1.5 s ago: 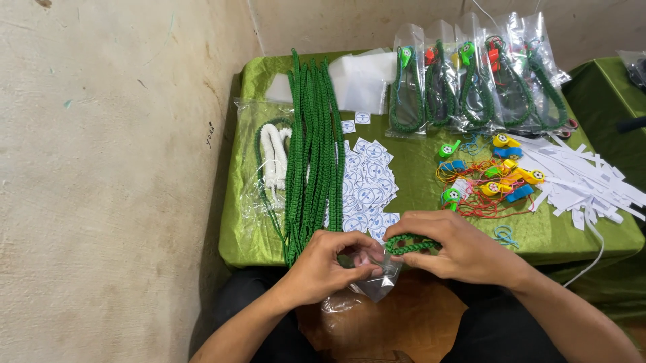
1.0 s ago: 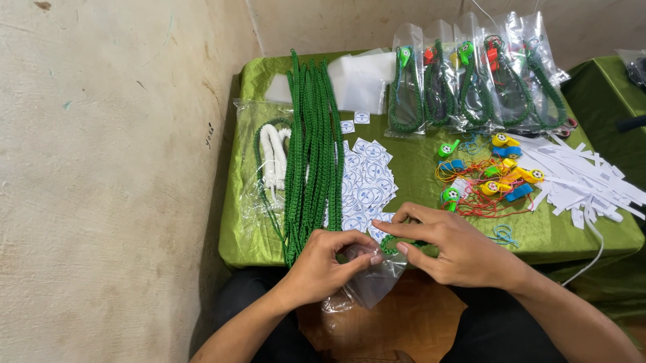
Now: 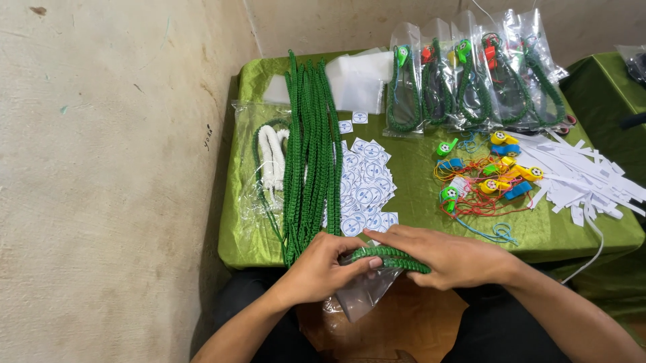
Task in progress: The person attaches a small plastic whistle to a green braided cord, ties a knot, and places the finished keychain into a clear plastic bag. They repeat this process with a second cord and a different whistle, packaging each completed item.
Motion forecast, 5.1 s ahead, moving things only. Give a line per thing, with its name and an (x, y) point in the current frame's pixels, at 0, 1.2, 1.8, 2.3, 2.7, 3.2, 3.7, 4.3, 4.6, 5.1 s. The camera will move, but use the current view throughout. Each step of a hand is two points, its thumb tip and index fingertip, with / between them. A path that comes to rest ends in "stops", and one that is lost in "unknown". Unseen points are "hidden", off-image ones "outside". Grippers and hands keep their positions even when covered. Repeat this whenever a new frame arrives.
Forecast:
clear plastic bag: (361, 290) (355, 291) (365, 286) (367, 285) (369, 284) (364, 282) (362, 274) (365, 276) stops
green braided cord with blue whistle: (392, 259) (414, 240) (404, 249) (406, 252) (400, 252) (393, 248) (394, 245) (394, 251) (395, 256) (391, 259)
left hand: (381, 262)/(375, 272) (385, 265)/(384, 254) (393, 270)/(387, 260) (390, 273)/(389, 258) (392, 270)/(392, 253) (387, 257)/(387, 246) (380, 245)/(389, 237) (385, 258)/(386, 237) (382, 257)/(390, 249) (377, 261)/(391, 259)
right hand: (409, 277)/(367, 235) (423, 256)/(415, 229) (403, 264)/(399, 240) (400, 268)/(399, 242) (394, 263)/(392, 250) (403, 256)/(394, 237) (402, 245)/(388, 231) (406, 251)/(394, 229) (403, 250)/(405, 234) (409, 255)/(398, 253)

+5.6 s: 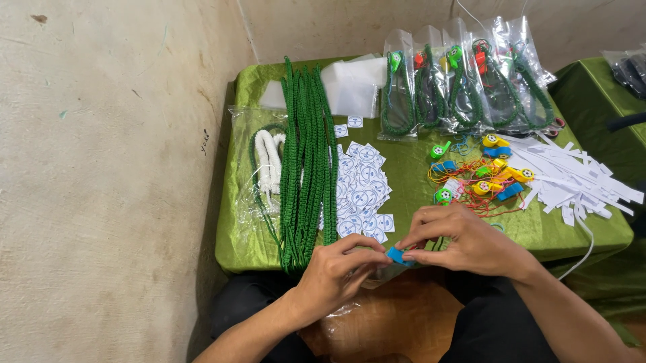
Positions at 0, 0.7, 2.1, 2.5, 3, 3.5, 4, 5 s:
green braided cord with blue whistle: (390, 261) (384, 254) (383, 267) (383, 265) (383, 265) (377, 266) stops
left hand: (378, 263)/(388, 260) (375, 254)/(381, 251) (383, 261)/(385, 255) (382, 263)/(385, 258) (381, 261)/(385, 258) (372, 255)/(379, 249) (369, 254)/(377, 247) (366, 251)/(375, 246)
right hand: (403, 260)/(396, 253) (415, 244)/(399, 234) (399, 258)/(384, 259) (392, 261)/(393, 254) (392, 256)/(383, 246) (401, 248)/(395, 246) (403, 253)/(402, 239) (419, 246)/(414, 243)

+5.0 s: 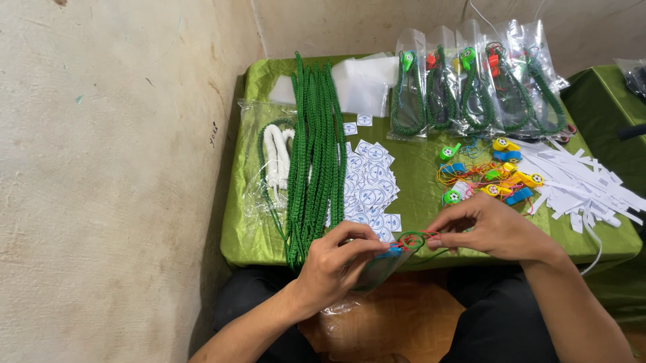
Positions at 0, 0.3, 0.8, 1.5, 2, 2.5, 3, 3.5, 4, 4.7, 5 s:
left hand: (376, 249)/(386, 244) (377, 250)/(387, 245) (364, 240)/(376, 240) (366, 242)/(369, 238) (381, 254)/(391, 249) (385, 257)/(394, 255) (382, 254)/(394, 252) (385, 255)/(393, 251) (381, 252)/(392, 251) (379, 253)/(391, 249) (376, 247)/(384, 243)
right hand: (428, 246)/(423, 243) (430, 236)/(421, 229) (404, 266)/(391, 248) (454, 192)/(443, 186) (431, 237)/(426, 232) (439, 234)/(424, 240) (428, 239)/(413, 246) (405, 252)/(396, 233) (412, 244)/(398, 254) (413, 232)/(401, 233) (408, 264)/(384, 216)

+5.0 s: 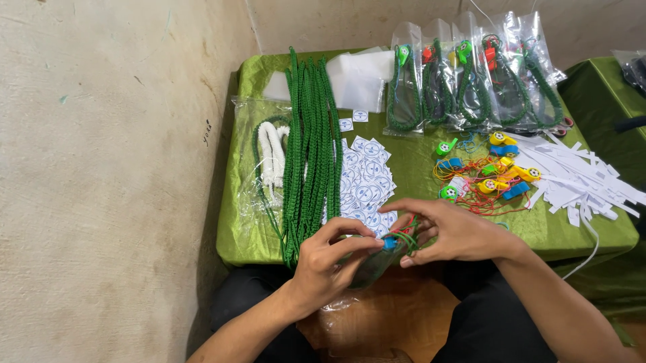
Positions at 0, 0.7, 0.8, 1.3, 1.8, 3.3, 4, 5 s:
clear plastic bag: (367, 272) (371, 275) (371, 275) (372, 280) (374, 280) (364, 303) (361, 300) (366, 286)
green braided cord with blue whistle: (383, 256) (388, 257) (389, 257) (392, 265) (390, 263) (364, 301) (362, 300) (384, 267)
left hand: (371, 246)/(380, 242) (378, 252)/(388, 248) (378, 252)/(388, 248) (390, 265)/(399, 263) (388, 263)/(395, 262) (390, 272)/(390, 269) (386, 272)/(394, 275) (386, 269)/(389, 268)
right hand: (404, 262)/(380, 214) (405, 247)/(400, 227) (404, 252)/(399, 229) (397, 266)/(396, 266) (390, 260)/(391, 241) (388, 301)/(392, 273) (394, 300)/(392, 280) (408, 296)/(389, 257)

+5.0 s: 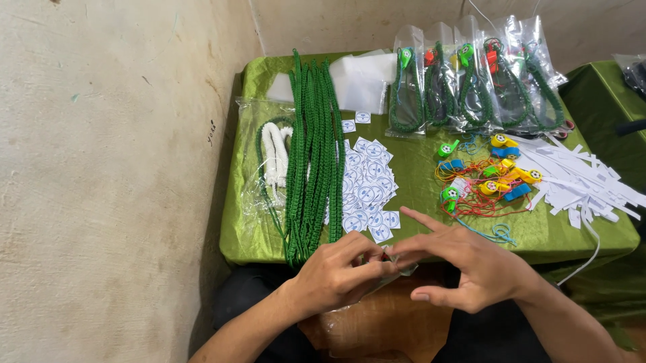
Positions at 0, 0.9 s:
right hand: (409, 294)/(391, 257) (414, 272)/(407, 265)

